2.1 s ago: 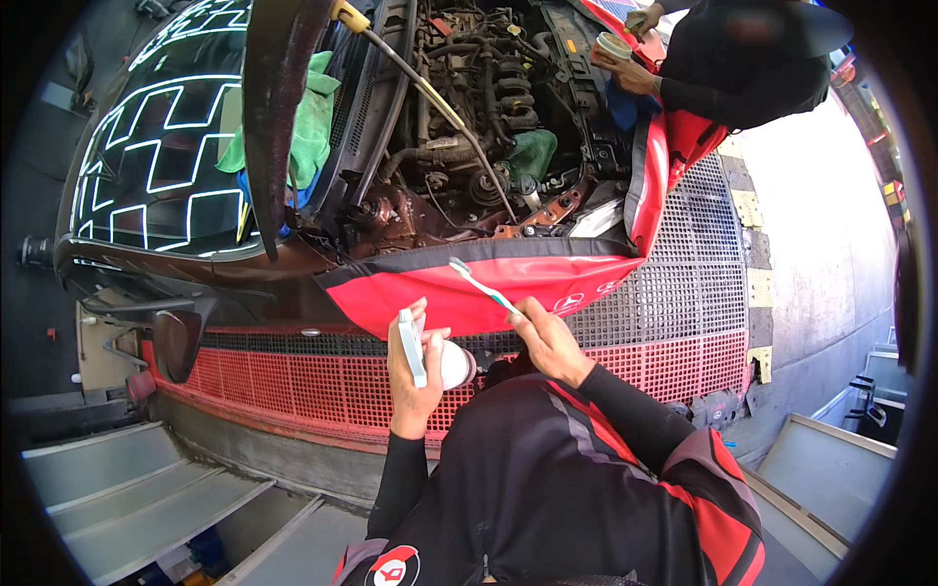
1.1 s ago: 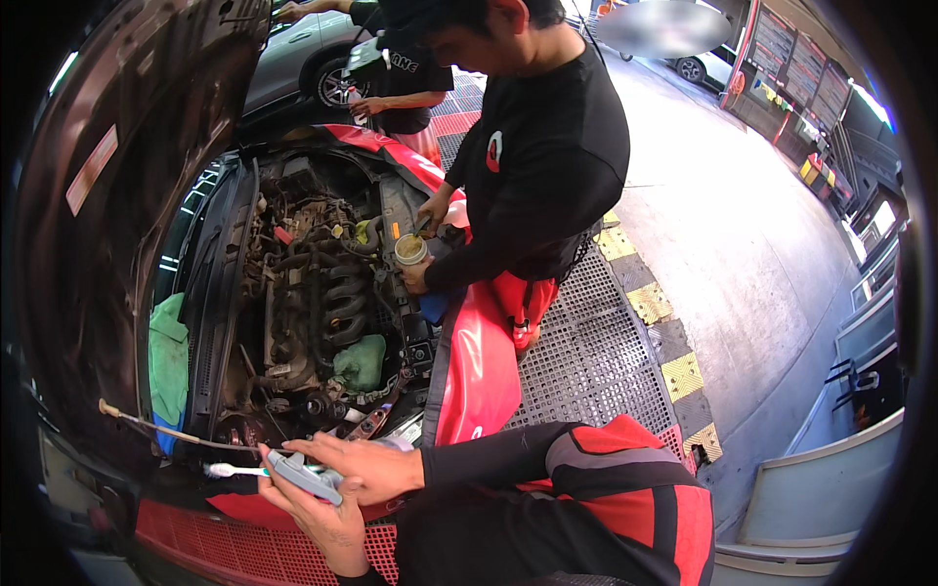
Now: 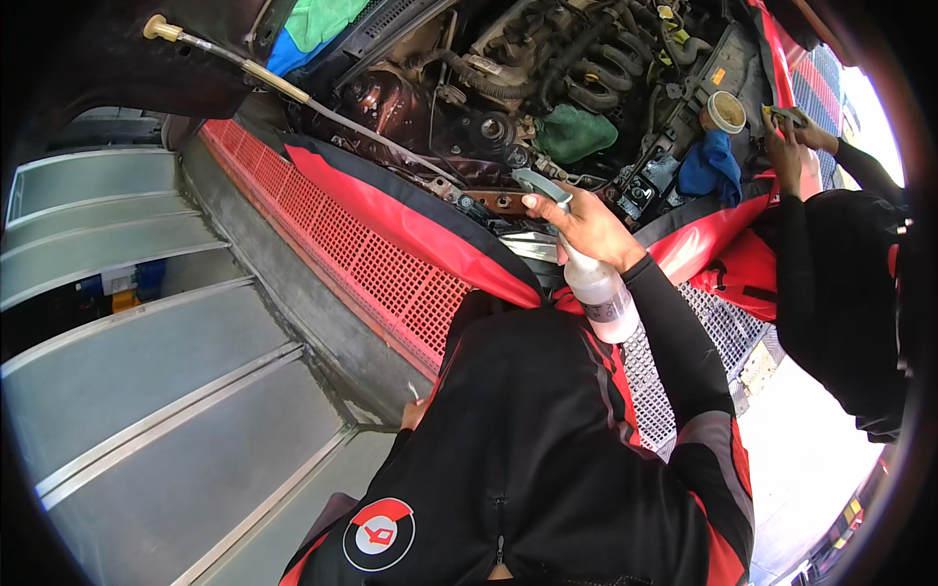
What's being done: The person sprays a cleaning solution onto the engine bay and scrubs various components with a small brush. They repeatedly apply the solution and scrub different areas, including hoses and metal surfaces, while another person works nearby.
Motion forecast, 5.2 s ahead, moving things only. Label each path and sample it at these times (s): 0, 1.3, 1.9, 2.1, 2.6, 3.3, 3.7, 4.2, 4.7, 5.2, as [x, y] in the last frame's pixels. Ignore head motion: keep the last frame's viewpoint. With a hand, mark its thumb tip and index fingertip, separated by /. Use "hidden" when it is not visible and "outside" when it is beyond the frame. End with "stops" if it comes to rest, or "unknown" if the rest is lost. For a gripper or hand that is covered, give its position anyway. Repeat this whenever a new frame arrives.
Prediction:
translucent spray bottle with grey trigger head: [589, 272] [550, 231] [583, 229] [601, 239] [530, 219] [525, 225] [535, 306] [527, 307] [536, 189] [549, 167]
white and teal toothbrush: [415, 394] [421, 368] [420, 364] [424, 361] [421, 359] [411, 322] [456, 282] [457, 267] [406, 317] [420, 385]
left hand: [435, 394]/[432, 399] [434, 365]/[433, 367] [434, 365]/[432, 367] [438, 363]/[436, 364] [432, 352]/[433, 356] [424, 329]/[426, 323] [493, 290]/[502, 270] [473, 272]/[490, 289] [417, 315]/[426, 331] [429, 387]/[424, 399]
right hand: [530, 194]/[535, 199] [474, 152]/[496, 180] [510, 154]/[538, 184] [533, 171]/[562, 202] [502, 203]/[534, 190] [507, 226]/[523, 209] [528, 324]/[517, 286] [520, 318]/[512, 281] [474, 95]/[497, 130] [482, 76]/[501, 113]

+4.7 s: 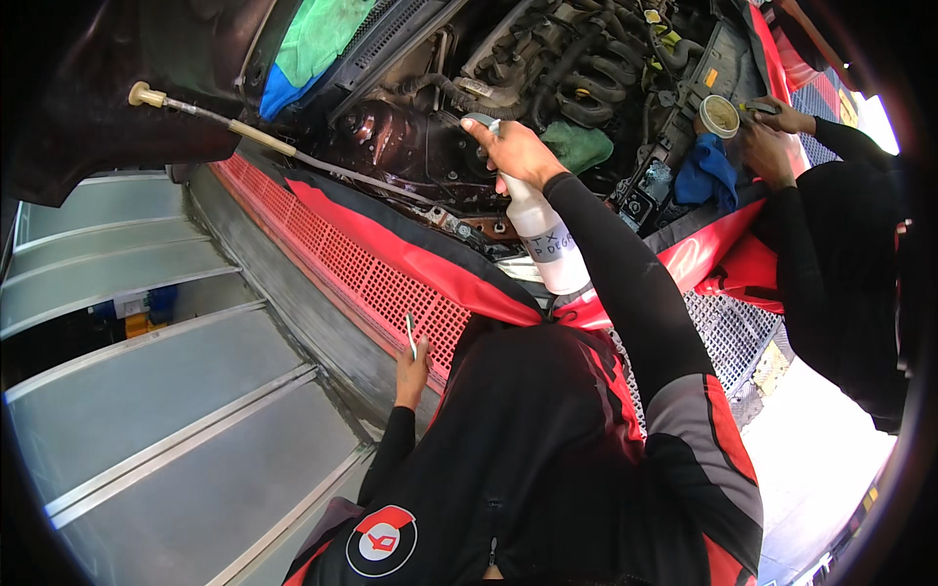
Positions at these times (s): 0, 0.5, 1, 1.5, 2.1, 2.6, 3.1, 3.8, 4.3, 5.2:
translucent spray bottle with grey trigger head: [531, 214] [541, 192] [568, 197] [556, 230] [488, 208] [487, 217] [493, 213] [530, 197] [541, 192] [579, 254]
white and teal toothbrush: [413, 341] [432, 405] [420, 367] [410, 377] [414, 379] [417, 374] [417, 375] [414, 370] [414, 370] [385, 367]
left hand: [423, 339]/[434, 353] [441, 406]/[436, 418] [432, 370]/[430, 383] [419, 384]/[413, 398] [424, 383]/[417, 398] [424, 382]/[421, 394] [425, 381]/[421, 393] [423, 377]/[419, 382] [421, 377]/[416, 388] [395, 379]/[388, 392]
right hand: [464, 124]/[490, 156] [468, 106]/[492, 140] [498, 114]/[519, 146] [482, 156]/[495, 155] [455, 214]/[487, 205] [455, 229]/[485, 216] [462, 224]/[494, 212] [498, 196]/[523, 190] [507, 189]/[530, 184] [551, 153]/[545, 179]

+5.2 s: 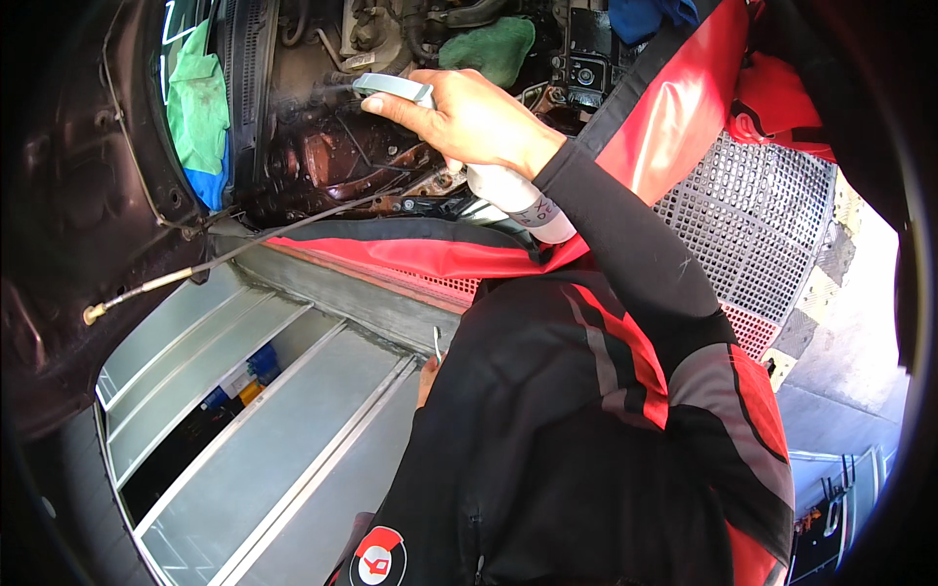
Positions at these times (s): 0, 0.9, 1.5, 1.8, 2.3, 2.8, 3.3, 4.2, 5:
translucent spray bottle with grey trigger head: [495, 182] [508, 180] [509, 163] [515, 147] [511, 147] [508, 136] [504, 116] [441, 114] [482, 226]
white and teal toothbrush: [437, 347] [439, 332] hidden hidden hidden hidden hidden [462, 314] [510, 312]
left hand: [449, 355]/[450, 369] [445, 345]/[444, 357] [436, 352]/[435, 364] [435, 350]/[434, 361] [433, 345]/[432, 356] [437, 341]/[436, 352] [436, 344]/[434, 353] [470, 331]/[469, 336] [518, 321]/[519, 321]
right hand: [367, 112]/[418, 123] [407, 77]/[432, 106] [423, 49]/[439, 83] [444, 27]/[443, 57] [435, 28]/[450, 62] [434, 14]/[451, 47] outside/[450, 30] [382, 133]/[431, 108] [431, 233]/[443, 196]

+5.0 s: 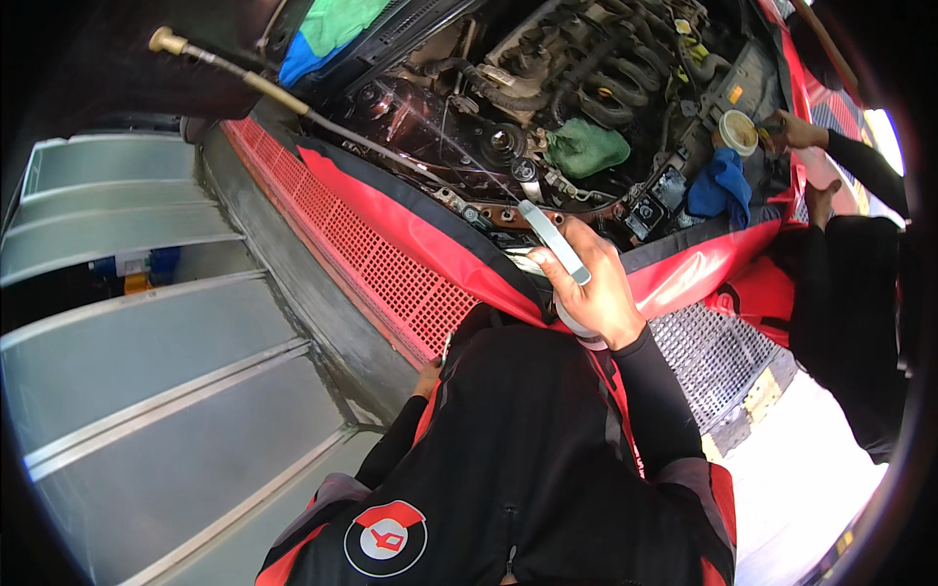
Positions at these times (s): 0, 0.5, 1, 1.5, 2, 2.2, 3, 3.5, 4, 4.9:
translucent spray bottle with grey trigger head: [570, 272] [572, 283] [588, 296] [597, 292] [585, 270] [574, 254] [542, 229] [636, 302] [647, 314] [665, 289]
right hand: [533, 254]/[548, 233] [532, 260]/[548, 244] [555, 242]/[563, 234] [557, 238]/[577, 240] [547, 246]/[575, 236] [539, 244]/[568, 235] [517, 225]/[553, 221] [601, 244]/[613, 244] [613, 269]/[627, 260] [616, 227]/[627, 235]

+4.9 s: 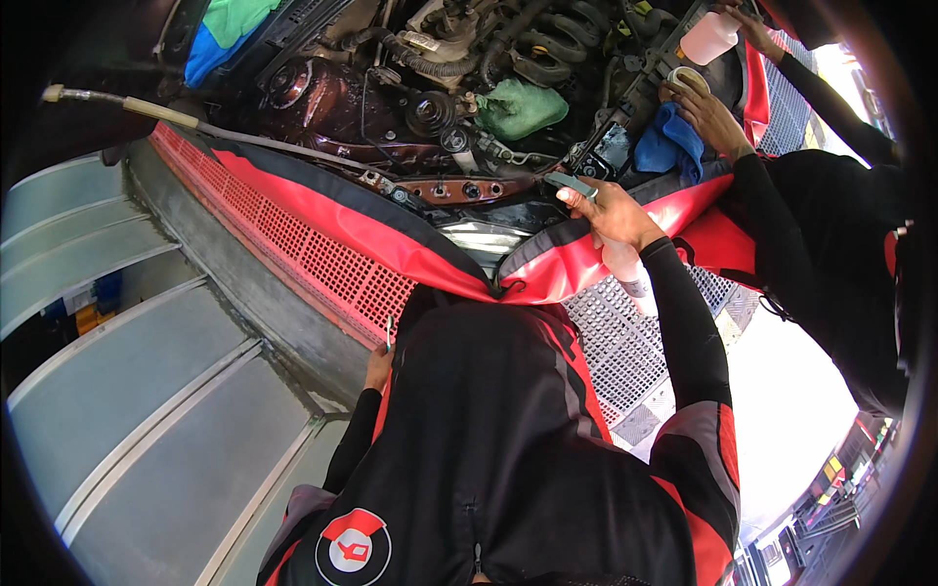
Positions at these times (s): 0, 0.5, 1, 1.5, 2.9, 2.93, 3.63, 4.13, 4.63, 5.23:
translucent spray bottle with grey trigger head: [617, 252] [629, 255] [594, 270] [561, 256] [515, 175] [514, 174] [517, 151] [518, 145] [523, 147] [543, 169]
left hand: [393, 343]/[396, 349] [395, 344]/[397, 349] [394, 341]/[396, 349] [397, 359]/[398, 360] [411, 389]/[411, 392] [411, 389]/[411, 391] [410, 388]/[410, 391] [408, 391]/[409, 396] [407, 387]/[407, 392] [409, 377]/[409, 381]
right hand: [560, 193]/[571, 198] [576, 194]/[589, 192] [535, 214]/[543, 201] [508, 197]/[502, 194] [508, 193]/[513, 167] [507, 191]/[511, 165] [508, 176]/[506, 144] [512, 163]/[510, 144] [517, 163]/[516, 141] [535, 187]/[535, 162]

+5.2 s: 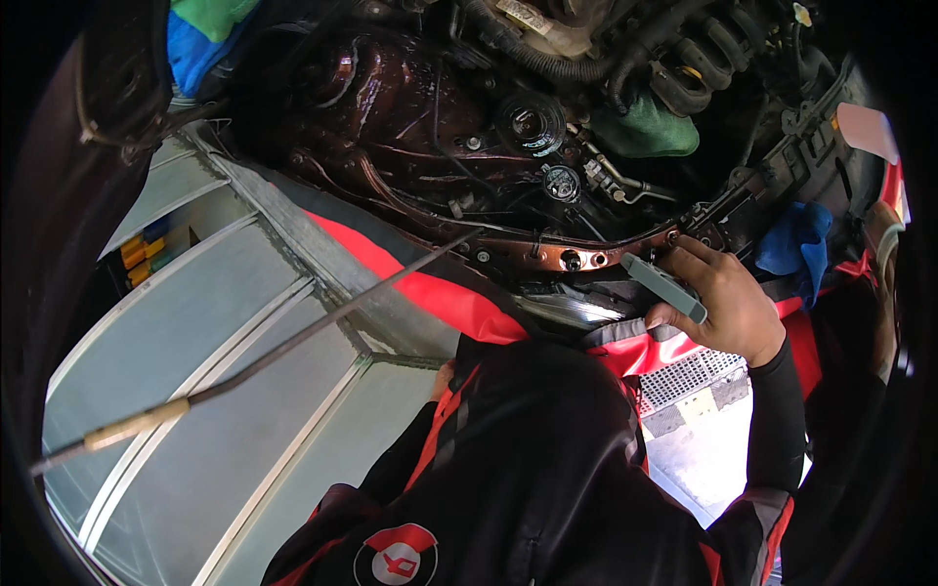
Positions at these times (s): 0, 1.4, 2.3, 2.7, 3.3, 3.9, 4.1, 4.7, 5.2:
translucent spray bottle with grey trigger head: [667, 292] [396, 473] [427, 423] [376, 329] [314, 232] [293, 236] stops
white and teal toothbrush: hidden hidden [594, 436] [615, 431] [596, 289] [520, 158] [488, 175] [478, 187] [478, 182]
left hand: [463, 369]/[462, 369] [422, 468]/[360, 438] [434, 428]/[387, 394] [335, 325]/[311, 315] [278, 156]/[231, 211] [309, 138]/[238, 196] [296, 143]/[238, 197] stops
right hand: [650, 319]/[660, 272] [413, 491]/[383, 464] [633, 438]/[610, 427] [605, 443]/[588, 422] [620, 324]/[605, 301] [567, 156]/[555, 147] [511, 158]/[496, 153] [497, 170]/[481, 164] [501, 168]/[490, 162]

